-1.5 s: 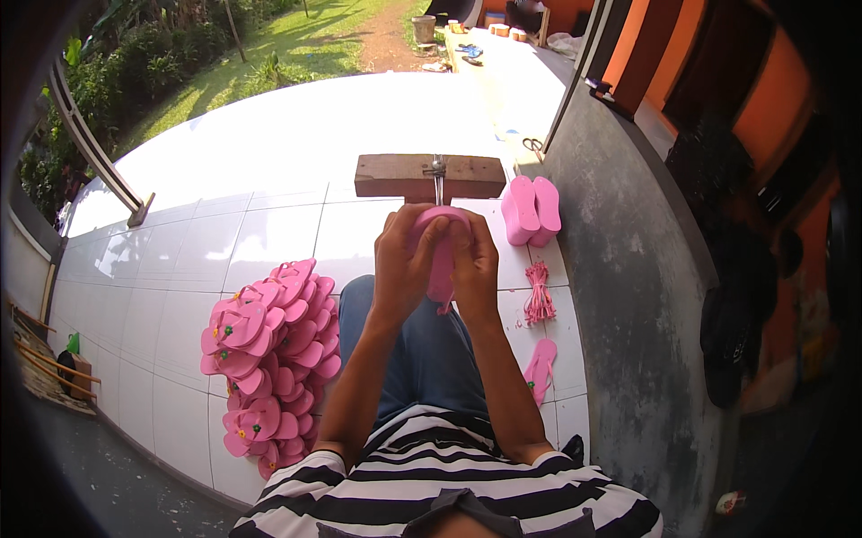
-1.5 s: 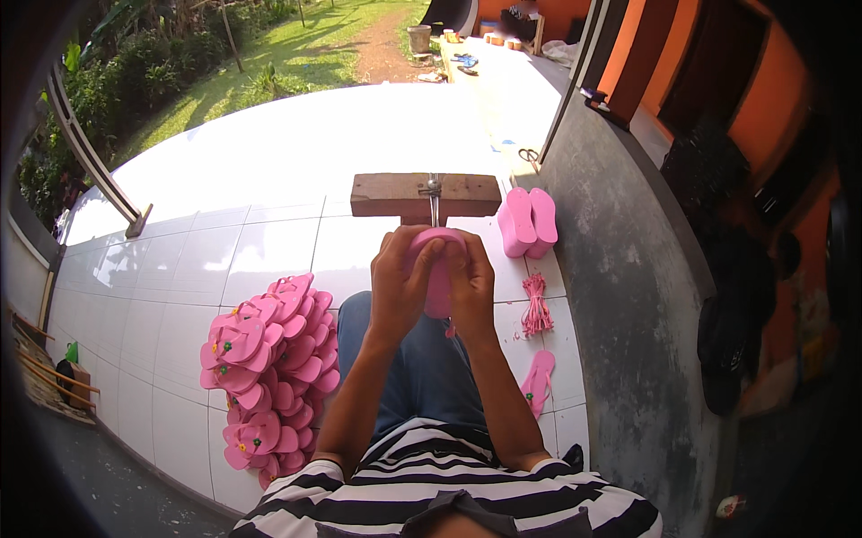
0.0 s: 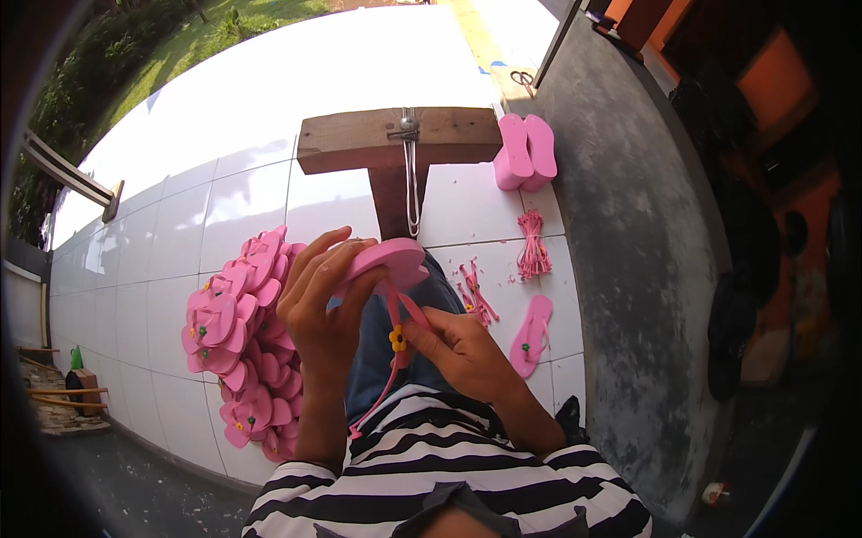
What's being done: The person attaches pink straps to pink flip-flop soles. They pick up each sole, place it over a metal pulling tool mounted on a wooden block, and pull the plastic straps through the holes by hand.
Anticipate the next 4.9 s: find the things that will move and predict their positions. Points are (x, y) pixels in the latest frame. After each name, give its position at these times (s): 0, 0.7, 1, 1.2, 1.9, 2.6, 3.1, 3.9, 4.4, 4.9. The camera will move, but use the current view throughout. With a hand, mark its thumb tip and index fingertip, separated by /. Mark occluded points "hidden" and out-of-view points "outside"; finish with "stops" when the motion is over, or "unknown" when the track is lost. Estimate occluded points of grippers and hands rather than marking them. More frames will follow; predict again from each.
pink flip-flop sole: (385, 265) (430, 281) (433, 252) (438, 235) (429, 157) (422, 163) stops
pink strap with yellow flower: (397, 343) hidden hidden hidden (412, 262) (406, 261) (408, 258) (404, 255) (408, 256) (413, 255)
left hand: (378, 269)/(365, 246) (405, 285)/(393, 263) (411, 272)/(394, 251) (411, 261)/(394, 239) (392, 175)/(381, 189) (398, 184)/(414, 197) (390, 194)/(406, 183) (374, 188)/(392, 173) (410, 216)/(409, 198) (408, 281)/(413, 274)
right hand: (403, 341)/(393, 329) (427, 290)/(441, 260) (428, 277)/(447, 245) (430, 264)/(452, 226) (428, 194)/(478, 170) (413, 294)/(413, 286) (415, 294)/(415, 288) (439, 284)/(439, 280) (506, 283)/(505, 279) (439, 289)/(445, 278)

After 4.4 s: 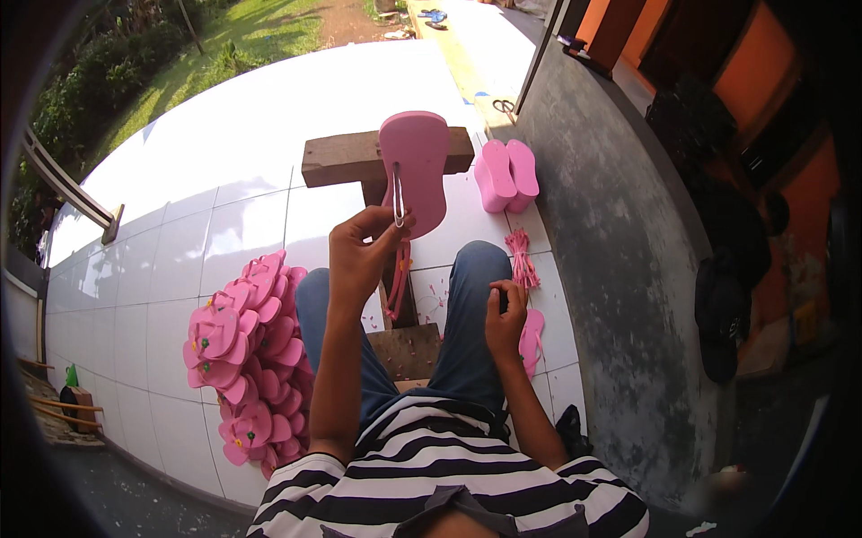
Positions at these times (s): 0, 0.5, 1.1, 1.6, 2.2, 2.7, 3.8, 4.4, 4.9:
pink flip-flop sole: (414, 175) (414, 175) (414, 175) (414, 175) (414, 175) (410, 173) (426, 259) (397, 336) (381, 286)
pink strap with yellow flower: (403, 269) (408, 273) (418, 267) (408, 278) (403, 273) (415, 264) (396, 331) (412, 387) hidden
left hand: (404, 224)/(402, 210) (404, 292)/(408, 286) (355, 295)/(349, 289) (410, 295)/(393, 264) (358, 134)/(354, 123) (403, 141)/(392, 148) (421, 218)/(440, 231) (392, 296)/(387, 283) (386, 301)/(375, 277)
right hand: (496, 291)/(494, 287) (433, 297)/(438, 287) (461, 297)/(459, 291) (418, 296)/(404, 287) (408, 235)/(413, 224) (405, 220)/(408, 213) (408, 239)/(404, 209) (383, 341)/(400, 334) (411, 313)/(419, 286)

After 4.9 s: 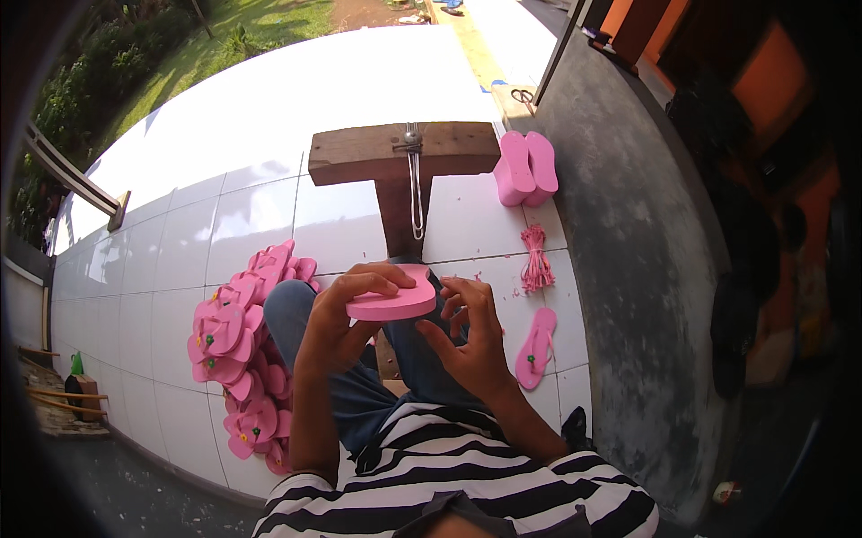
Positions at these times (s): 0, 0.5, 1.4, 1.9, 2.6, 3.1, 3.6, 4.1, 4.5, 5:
pink flip-flop sole: (395, 295) (401, 263) (397, 179) (397, 179) (395, 184) (393, 207) (402, 217) (399, 278) (395, 294) (414, 319)
pink strap with yellow flower: hidden hidden (393, 274) (420, 290) (418, 259) (411, 265) (424, 276) hidden hidden hidden
left hand: (399, 311)/(389, 286) (431, 285)/(380, 267) (385, 253)/(381, 239) (435, 302)/(437, 288) (368, 146)/(362, 130) (385, 176)/(384, 171) (397, 186)/(394, 171) (389, 269)/(375, 262) (384, 271)/(376, 273) (380, 296)/(371, 286)
right hand: (425, 321)/(434, 293) (435, 269)/(448, 256) (393, 297)/(403, 276) (464, 282)/(458, 277) (441, 227)/(419, 248) (433, 218)/(417, 238) (450, 169)/(406, 170) (431, 252)/(400, 244) (405, 293)/(416, 260) (462, 307)/(461, 286)

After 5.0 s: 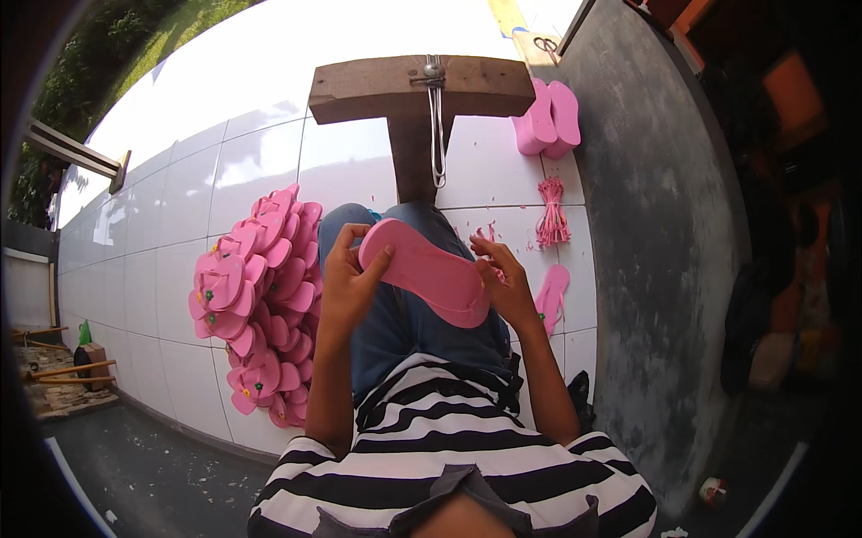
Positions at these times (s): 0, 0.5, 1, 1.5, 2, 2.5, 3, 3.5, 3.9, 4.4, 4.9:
pink flip-flop sole: (426, 272) (450, 267) (435, 251) (454, 256) (428, 242) (363, 266) (224, 360) (237, 362) stops
pink strap with yellow flower: hidden (468, 246) (441, 220) (471, 233) (440, 232) (363, 251) (216, 353) hidden hidden hidden hidden
pink flip-flop with green flower: (551, 299) (546, 302) (529, 264) (481, 269) (456, 255) (389, 266) (235, 358) (245, 360) stops
bundle of pink straps: (551, 213) (551, 213) (551, 213) (551, 213) (551, 213) (551, 213) (551, 213) (551, 213) (551, 213) (550, 211) (550, 188)
left hand: (389, 247)/(380, 235) (401, 296)/(395, 275) (424, 312)/(409, 284) (447, 332)/(430, 280) (431, 329)/(413, 285) (386, 316)/(373, 293) (226, 370)/(236, 358) (273, 259)/(282, 268) (378, 46)/(366, 42) (350, 80)/(370, 44) (359, 102)/(378, 50)
right hand: (477, 260)/(477, 237) (518, 331)/(561, 318) (508, 331)/(548, 290) (466, 348)/(507, 282) (453, 314)/(458, 263) (420, 322)/(431, 266) (457, 289)/(452, 273) (451, 292)/(441, 290) (505, 191)/(504, 193) (525, 170)/(543, 170) (514, 149)/(533, 147)

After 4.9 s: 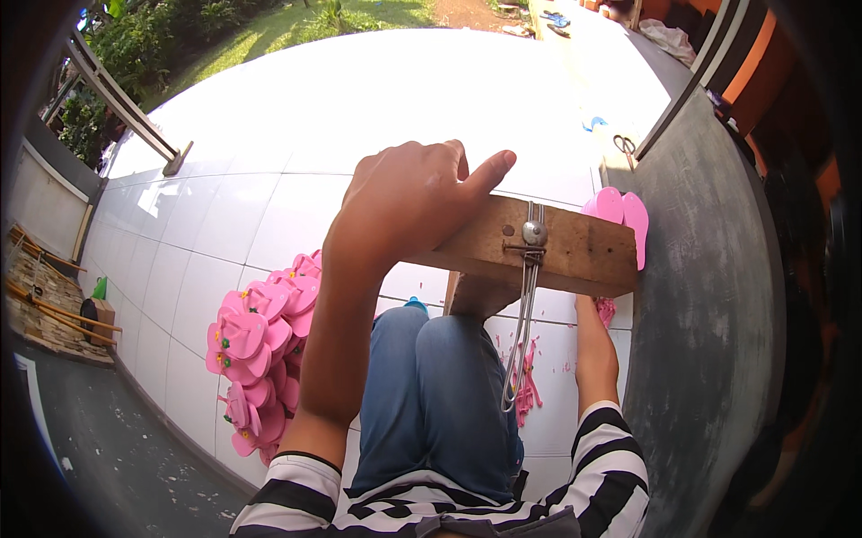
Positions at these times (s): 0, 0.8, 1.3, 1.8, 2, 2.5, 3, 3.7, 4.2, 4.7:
pink flip-flop sole: (609, 211) (609, 211) (609, 211) (609, 211) (609, 211) (609, 211) (609, 211) (633, 237) (629, 234) (639, 250)
bundle of pink straps: (603, 307) (603, 325) (602, 338) (602, 338) (602, 338) (607, 335) (617, 317) stops
left hand: (435, 207)/(470, 151) (498, 189)/(444, 194) (423, 194)/(461, 156) (428, 189)/(466, 150) (430, 185)/(466, 145) (465, 176)/(455, 162) (490, 157)/(456, 172) (458, 176)/(458, 155) (468, 174)/(453, 155) (486, 175)/(449, 163)
right hand: (577, 259)/(596, 260) (590, 285)/(599, 293) (573, 283)/(583, 291) (563, 275)/(585, 279) (566, 278)/(587, 281) (595, 298)/(609, 298) (611, 268)/(629, 277) (603, 274)/(618, 283) (609, 265)/(622, 275) (597, 289)/(597, 298)

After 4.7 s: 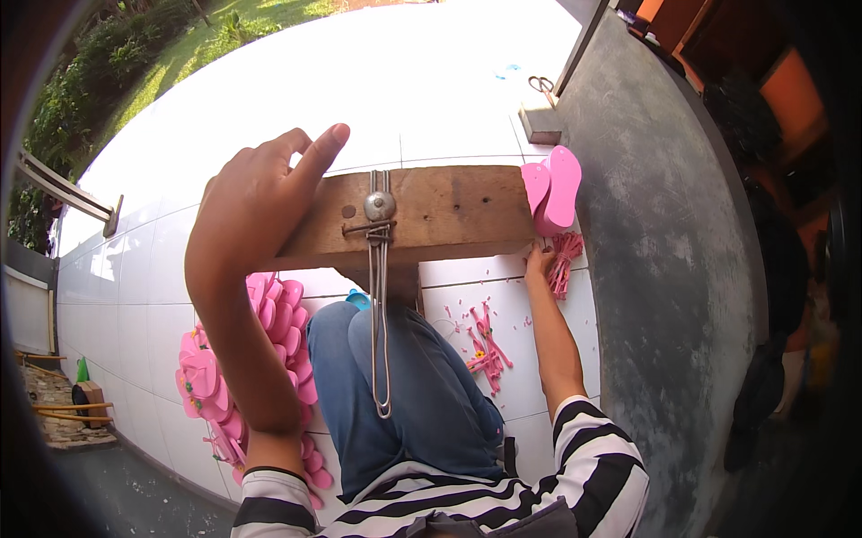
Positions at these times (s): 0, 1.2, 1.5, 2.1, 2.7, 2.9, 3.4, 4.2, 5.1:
pink flip-flop sole: (535, 192) (427, 460) (378, 439) (347, 439) (385, 306) (369, 300) (377, 288) (371, 273) (371, 273)
pink flip-flop sole: (563, 186) (563, 186) (563, 186) (563, 186) (562, 188) (557, 185) (566, 203) (404, 411) (388, 265)
left hand: (332, 162)/(305, 158) (429, 453)/(416, 430) (402, 410)/(379, 396) (398, 382)/(356, 334) (390, 165)/(384, 169) (389, 176)/(377, 171) (395, 174)/(368, 141) (388, 398)/(382, 381) (379, 248)/(279, 177)
right hand: (537, 235)/(540, 243) (424, 434)/(469, 397) (431, 394)/(444, 388) (433, 367)/(454, 335) (538, 219)/(562, 217) (535, 214)/(569, 204) (565, 221)/(553, 216) (425, 393)/(449, 377) (419, 263)/(500, 201)

